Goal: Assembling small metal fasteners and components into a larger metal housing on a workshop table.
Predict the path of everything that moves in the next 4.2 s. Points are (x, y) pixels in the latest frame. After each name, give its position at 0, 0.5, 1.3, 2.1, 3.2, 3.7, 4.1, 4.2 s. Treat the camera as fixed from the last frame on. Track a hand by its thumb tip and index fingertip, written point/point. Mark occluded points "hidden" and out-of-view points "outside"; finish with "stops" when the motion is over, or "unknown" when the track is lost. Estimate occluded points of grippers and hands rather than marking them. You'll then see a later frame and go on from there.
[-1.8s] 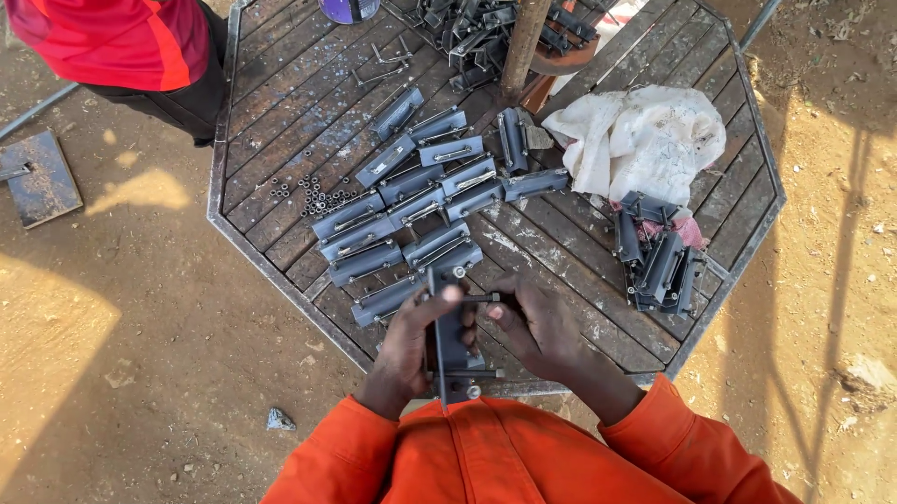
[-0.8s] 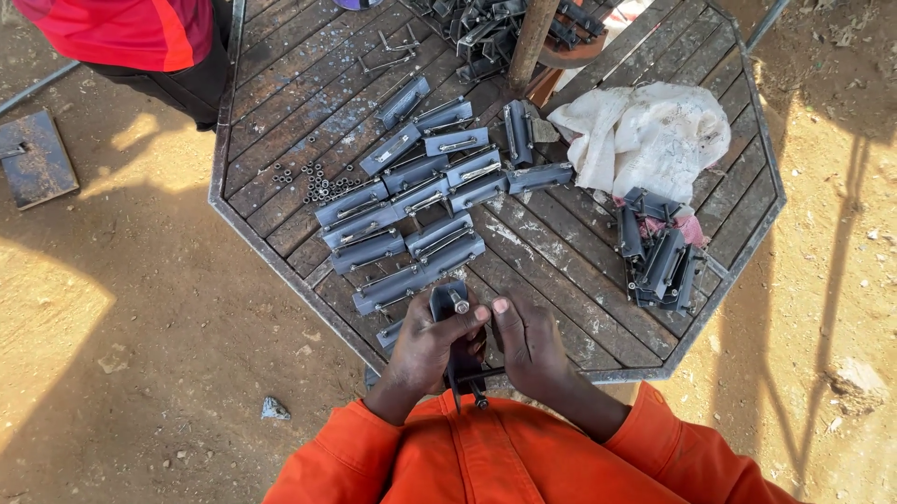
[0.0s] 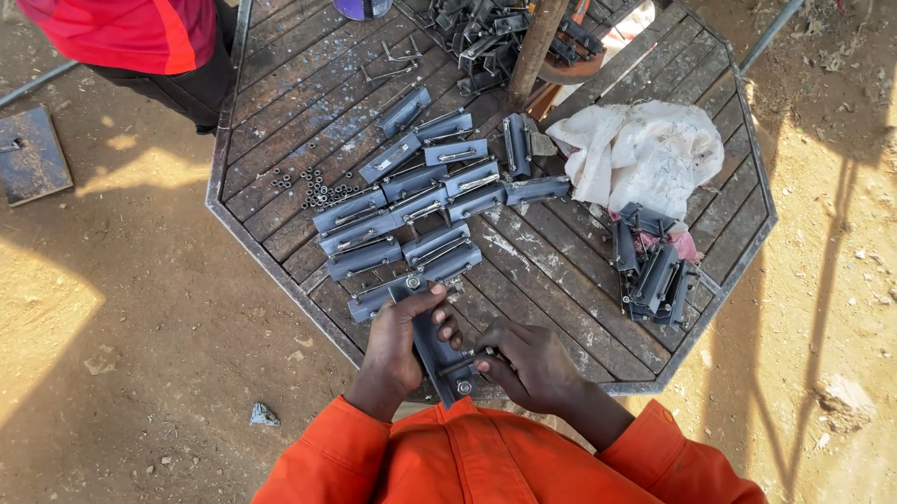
grey metal bracket with bolts and nuts: (436, 343) (451, 357) (442, 345) (448, 340) (526, 275) (522, 286) stops
white and pink woven sack: (639, 154) (639, 154) (639, 154) (636, 135) (651, 96) (643, 110) (644, 105) (635, 121)
left hand: (445, 289)/(437, 294) (459, 297)/(452, 303) (421, 295)/(423, 293) (438, 294)/(444, 300) (542, 237)/(542, 250) (533, 247)/(538, 257) stops
right hand: (482, 360)/(482, 350) (493, 361)/(506, 371) (478, 338)/(473, 338) (572, 189)/(576, 190) (564, 217)/(551, 224) (553, 217)/(557, 247) (556, 213)/(555, 242) (552, 223)/(553, 252)

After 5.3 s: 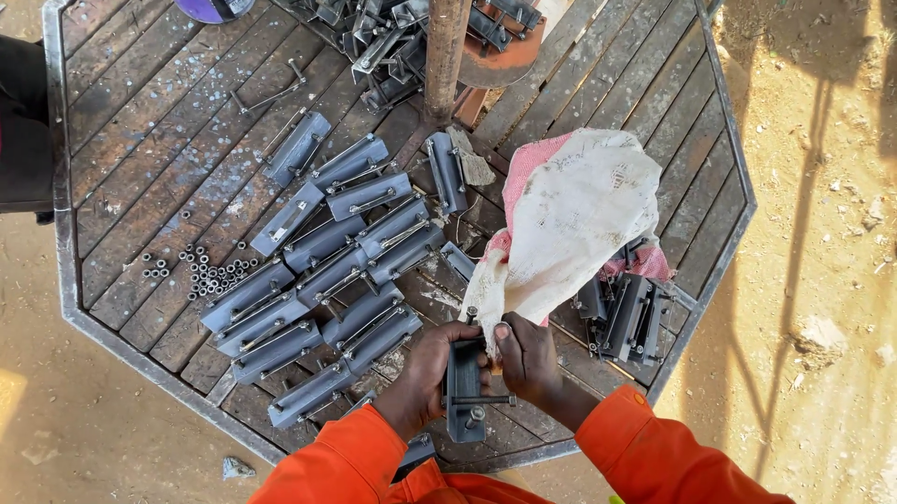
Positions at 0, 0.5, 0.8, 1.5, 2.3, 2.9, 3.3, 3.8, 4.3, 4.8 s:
grey metal bracket with bolts and nuts: (465, 385) (445, 345) (455, 322) (464, 346) (463, 343) (446, 324) (425, 335) (431, 326) (605, 272) (613, 271)
white and pink woven sack: (572, 220) (571, 220) (568, 216) (573, 220) (571, 222) (567, 231) (567, 185) (623, 164) stops
left hand: (478, 328)/(487, 346) (453, 294)/(458, 317) (447, 271)/(461, 281) (466, 293)/(465, 297) (462, 300)/(462, 304) (451, 274)/(443, 283) (423, 281)/(424, 280) (437, 285)/(411, 292) (490, 349)/(471, 323) (432, 374)/(447, 362)
right hand: (505, 329)/(496, 332) (532, 271)/(508, 288) (501, 323)/(485, 312) (504, 335)/(503, 359) (500, 344)/(503, 345) (484, 317)/(484, 356) (608, 118)/(607, 124) (430, 357)/(451, 297) (593, 283)/(601, 290) (474, 290)/(495, 268)

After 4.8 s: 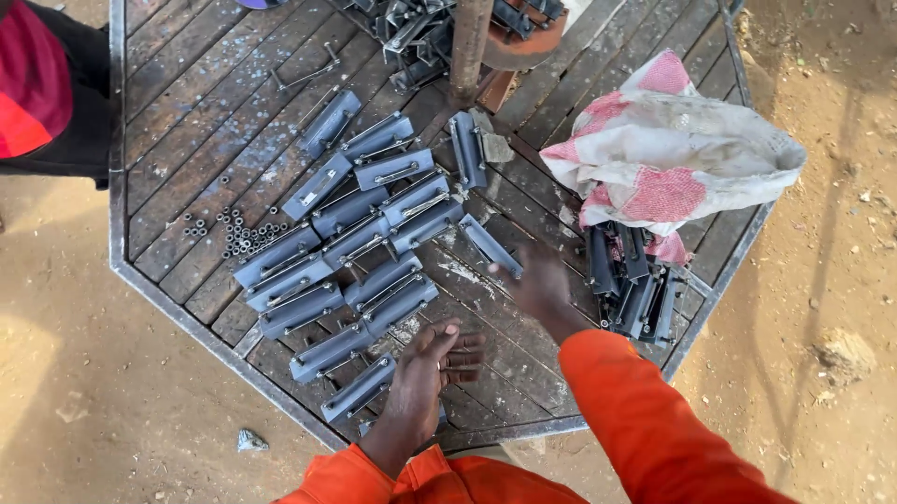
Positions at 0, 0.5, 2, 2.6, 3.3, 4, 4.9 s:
grey metal bracket with welded bolts: (489, 246) (487, 266) (98, 418) (101, 413) (101, 421) (103, 417) (116, 410)
left hand: (453, 326)/(466, 320) (416, 353)/(426, 364) (114, 376)/(147, 378) (116, 371)/(155, 374) (121, 380)/(149, 387) (119, 378)/(154, 379) (133, 371)/(160, 380)
right hand: (493, 266)/(515, 247) (484, 261)/(499, 247) (243, 257)/(229, 199) (245, 233)/(267, 223) (206, 261)/(237, 262) (211, 266)/(241, 271) (181, 285)/(216, 267)

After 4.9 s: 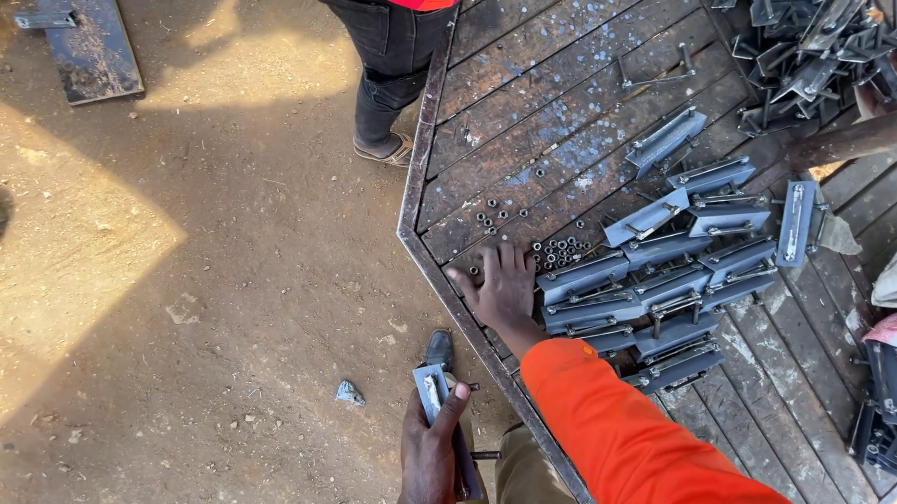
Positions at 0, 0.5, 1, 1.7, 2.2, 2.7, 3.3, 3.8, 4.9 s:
grey metal bracket with welded bolts: (444, 424) (442, 422) (443, 427) (452, 418) (472, 407) (535, 405) (678, 488) outside (698, 498)
handful of small steel nuts: hidden hidden hidden (555, 241) (551, 264) (615, 363) (748, 491) outside outside
left hand: (461, 384)/(458, 388) (460, 383)/(456, 386) (460, 388)/(455, 387) (466, 375)/(465, 377) (485, 374)/(490, 385) (565, 388)/(554, 395) (729, 489)/(677, 467) outside outside/(689, 468)
right hand: (453, 272)/(479, 258) (463, 261)/(483, 278) (465, 258)/(487, 278) (570, 210)/(572, 216) (554, 239)/(538, 229) (624, 373)/(601, 347) (758, 503)/(739, 470) outside outside

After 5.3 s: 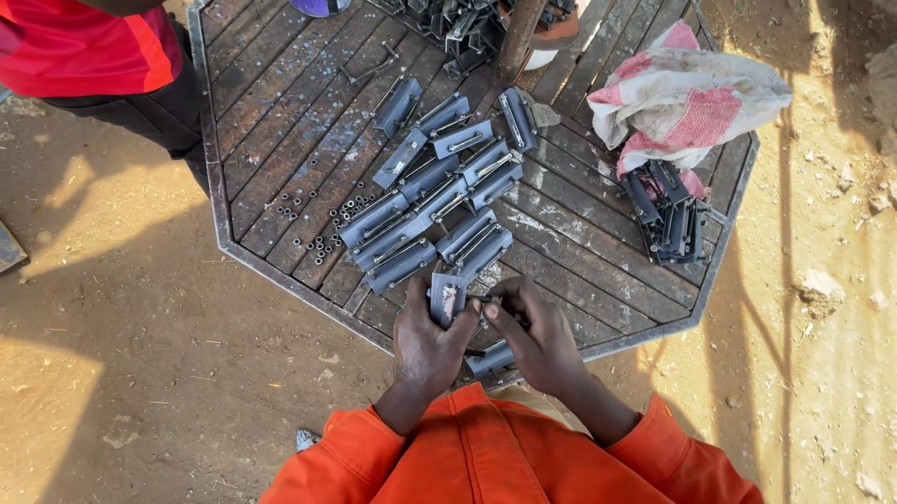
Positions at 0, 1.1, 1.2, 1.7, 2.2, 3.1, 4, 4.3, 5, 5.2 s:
grey metal bracket with welded bolts: (447, 305) (507, 293) (505, 290) (503, 289) (469, 282) (463, 274) (469, 285) (465, 285) (468, 294) (467, 293)
handful of small steel nuts: (493, 302) (559, 288) (558, 289) (554, 294) (550, 298) (533, 288) (537, 296) (528, 305) (544, 315) (539, 312)
left hand: (476, 305)/(450, 296) (540, 289)/(509, 286) (540, 283)/(505, 281) (528, 294)/(502, 277) (506, 277)/(477, 267) (503, 299)/(461, 267) (521, 305)/(471, 276) (511, 306)/(461, 279) (503, 317)/(462, 292) (496, 317)/(456, 295)
right hand: (487, 303)/(486, 300) (566, 257)/(569, 318) (560, 277)/(546, 294) (538, 271)/(538, 298) (542, 285)/(522, 279) (536, 291)/(514, 273) (530, 302)/(516, 285) (527, 307)/(516, 293) (528, 318)/(516, 302) (527, 320)/(517, 303)

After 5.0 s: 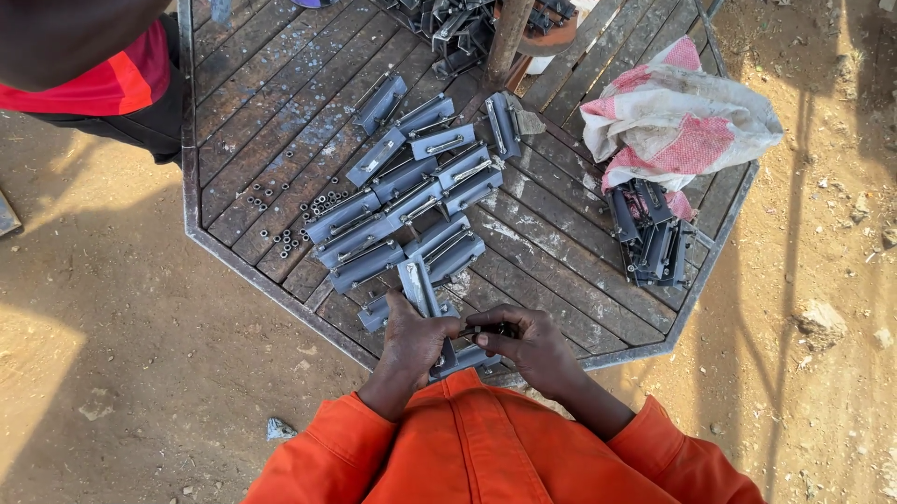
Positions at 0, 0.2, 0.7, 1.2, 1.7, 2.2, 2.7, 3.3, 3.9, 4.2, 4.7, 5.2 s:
grey metal bracket with welded bolts: (423, 301) (424, 300) (425, 299) (434, 288) (453, 292) (431, 284) (434, 285) (432, 280) (429, 286) stops
left hand: (455, 328)/(419, 298) (450, 327)/(414, 301) (453, 327)/(419, 296) (466, 324)/(424, 268) (472, 321)/(439, 251) (466, 318)/(426, 256) (463, 326)/(428, 259) (467, 325)/(431, 256) (460, 326)/(425, 259) (454, 326)/(420, 271) (464, 329)/(440, 289) (459, 326)/(434, 289)
right hand: (476, 333)/(467, 315) (476, 334)/(470, 315) (480, 328)/(470, 322) (484, 305)/(473, 331) (481, 300)/(507, 338) (480, 321)/(475, 311) (481, 313)/(478, 325) (477, 320)/(478, 312) (480, 309)/(476, 338) (482, 324)/(481, 314) stops

